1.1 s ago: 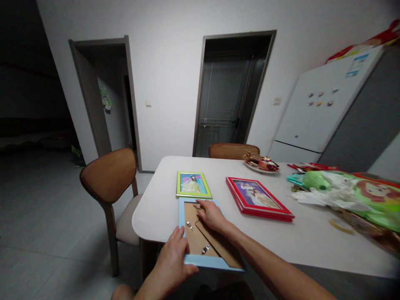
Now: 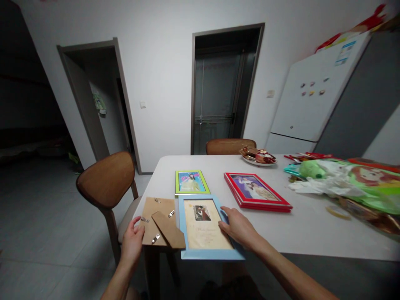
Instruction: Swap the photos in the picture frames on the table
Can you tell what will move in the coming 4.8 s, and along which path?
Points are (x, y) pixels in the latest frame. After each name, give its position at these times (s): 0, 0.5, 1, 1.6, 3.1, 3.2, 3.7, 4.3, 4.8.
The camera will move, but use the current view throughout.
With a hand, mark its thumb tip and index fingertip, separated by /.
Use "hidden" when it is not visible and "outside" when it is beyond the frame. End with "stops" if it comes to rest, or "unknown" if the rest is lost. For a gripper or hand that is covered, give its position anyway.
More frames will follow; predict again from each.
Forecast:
brown backing board with stand: (160, 223) (153, 223) (153, 223) (153, 223) (153, 223) (153, 223) (159, 221) (206, 228) (208, 225)
pink portrait photo with cream back: (206, 224) (208, 220) (178, 217) (180, 225) (206, 226) (206, 226) (209, 226) hidden hidden
left hand: (146, 224)/(143, 216) (190, 232)/(186, 214) (169, 219)/(167, 204) (184, 253)/(184, 227) (204, 259)/(203, 238) (191, 258)/(191, 232) (149, 242)/(151, 225) (202, 253)/(206, 244) (208, 265)/(207, 250)
right hand: (223, 220)/(222, 207) (225, 212)/(224, 197) (227, 217)/(226, 202) (201, 224)/(197, 207) (217, 218)/(218, 214) (214, 218)/(214, 212) (167, 244)/(162, 223) (230, 242)/(218, 232) (222, 220)/(216, 216)

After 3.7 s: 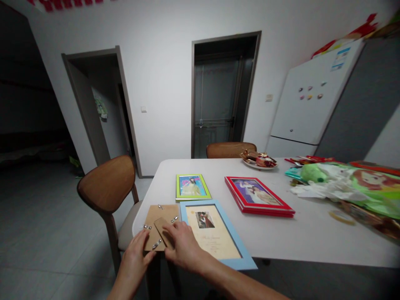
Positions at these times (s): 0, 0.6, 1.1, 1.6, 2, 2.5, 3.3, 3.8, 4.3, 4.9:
light blue picture frame: (211, 232) (211, 232) (208, 231) (210, 232) (208, 230) (208, 230) (205, 235) (205, 235) (207, 231) (242, 186)
brown backing board with stand: (161, 227) (208, 234) (210, 231) (212, 231) (212, 230) (212, 225) (205, 234) (205, 235) (214, 230) hidden
pink portrait photo with cream back: (211, 232) hidden hidden hidden hidden hidden hidden hidden hidden (242, 185)
left hand: (150, 248)/(152, 231) (204, 260)/(208, 251) (210, 273)/(210, 256) (210, 269)/(209, 249) (206, 269)/(202, 241) (203, 269)/(201, 240) (201, 276)/(199, 245) (199, 278)/(198, 246) (204, 272)/(210, 247) (225, 196)/(216, 182)
right hand: (168, 250)/(163, 229) (233, 248)/(220, 238) (224, 226)/(217, 222) (225, 224)/(222, 228) (216, 258)/(208, 256) (201, 235)/(193, 232) (197, 207)/(198, 210) (197, 207)/(198, 207) (220, 198)/(216, 198) (258, 191)/(256, 183)

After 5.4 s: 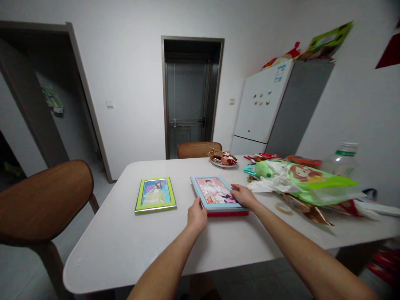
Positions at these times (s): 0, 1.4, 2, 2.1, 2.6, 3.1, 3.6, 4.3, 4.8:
light blue picture frame: (216, 193) (207, 202) stops
pink portrait photo with cream back: (216, 192) (208, 199) stops
lime green picture frame: (156, 195) (148, 234) (107, 246) (94, 247) (140, 244) (147, 245) (145, 243) (153, 247) (153, 249)
brown backing board with stand: hidden hidden hidden (78, 259) (134, 245) (147, 244) (139, 245) (154, 243) (156, 244)
yellow dress photo with white back: (156, 193) (150, 228) hidden hidden hidden hidden hidden hidden hidden
left hand: (205, 210)/(203, 197) (157, 266)/(159, 253) (106, 269)/(82, 233) (90, 282)/(79, 245) (117, 286)/(112, 256) (128, 294)/(135, 280) (130, 293)/(134, 280) (137, 297)/(143, 280) (138, 298)/(142, 283)
right hand: (232, 190)/(231, 184) (177, 220)/(179, 208) (112, 264)/(101, 246) (106, 281)/(91, 275) (141, 290)/(131, 281) (168, 232)/(165, 232) (153, 260)/(146, 262) (139, 239)/(140, 242) (152, 222)/(151, 219)

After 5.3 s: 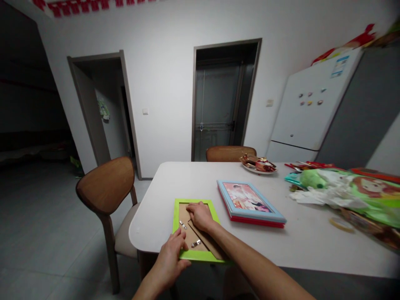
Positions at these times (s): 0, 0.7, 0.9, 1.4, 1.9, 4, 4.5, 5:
lime green picture frame: (198, 229) (203, 240) (203, 240) (201, 230) (200, 223) (191, 232) stops
brown backing board with stand: (197, 227) (196, 221) (181, 219) (157, 227) (154, 230) stops
yellow dress photo with white back: hidden hidden hidden (201, 228) (199, 217) (193, 212) (211, 228) (205, 230)
left hand: (185, 265)/(190, 253) (186, 242)/(182, 221) (169, 225)/(166, 214) (143, 229)/(143, 219) (210, 244)/(204, 217) (179, 219)/(178, 212) (190, 253)/(188, 233) (191, 257)/(192, 239)
right hand: (190, 212)/(187, 215) (196, 223)/(192, 214) (187, 217)/(185, 208) (220, 227)/(218, 212) (210, 211)/(213, 195) unknown

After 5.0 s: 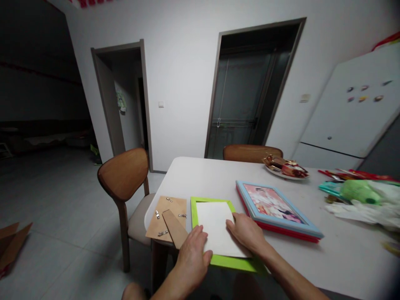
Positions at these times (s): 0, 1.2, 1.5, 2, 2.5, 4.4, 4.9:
brown backing board with stand: (169, 220) (214, 227) (220, 229) (215, 227) (215, 227) (209, 227) (209, 229)
left hand: (208, 255)/(209, 236) (206, 249)/(208, 237) (214, 252)/(216, 250) (213, 269)/(210, 245) (210, 267)/(206, 241) unknown
right hand: (230, 220)/(231, 220) (234, 244)/(223, 233) (239, 246)/(229, 236) (235, 246)/(228, 237) (232, 224)/(227, 226) (199, 211)/(199, 214) unknown

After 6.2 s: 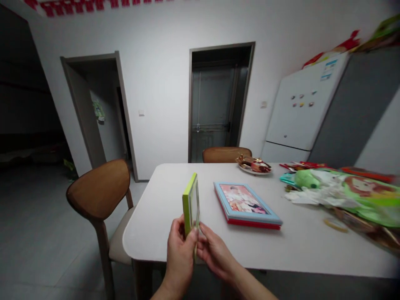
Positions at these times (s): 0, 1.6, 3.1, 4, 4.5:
light blue picture frame: (244, 203) (194, 201) (188, 188) stops
lime green picture frame: (191, 208) (192, 187) (188, 186) (201, 223) (196, 244)
brown backing board with stand: hidden hidden hidden (201, 221) (196, 242)
red picture frame: (247, 223) (194, 206) stops
right hand: (201, 226)/(195, 222) (205, 189)/(202, 185) (187, 184)/(189, 195) (219, 211)/(205, 207) (216, 241)/(210, 222)

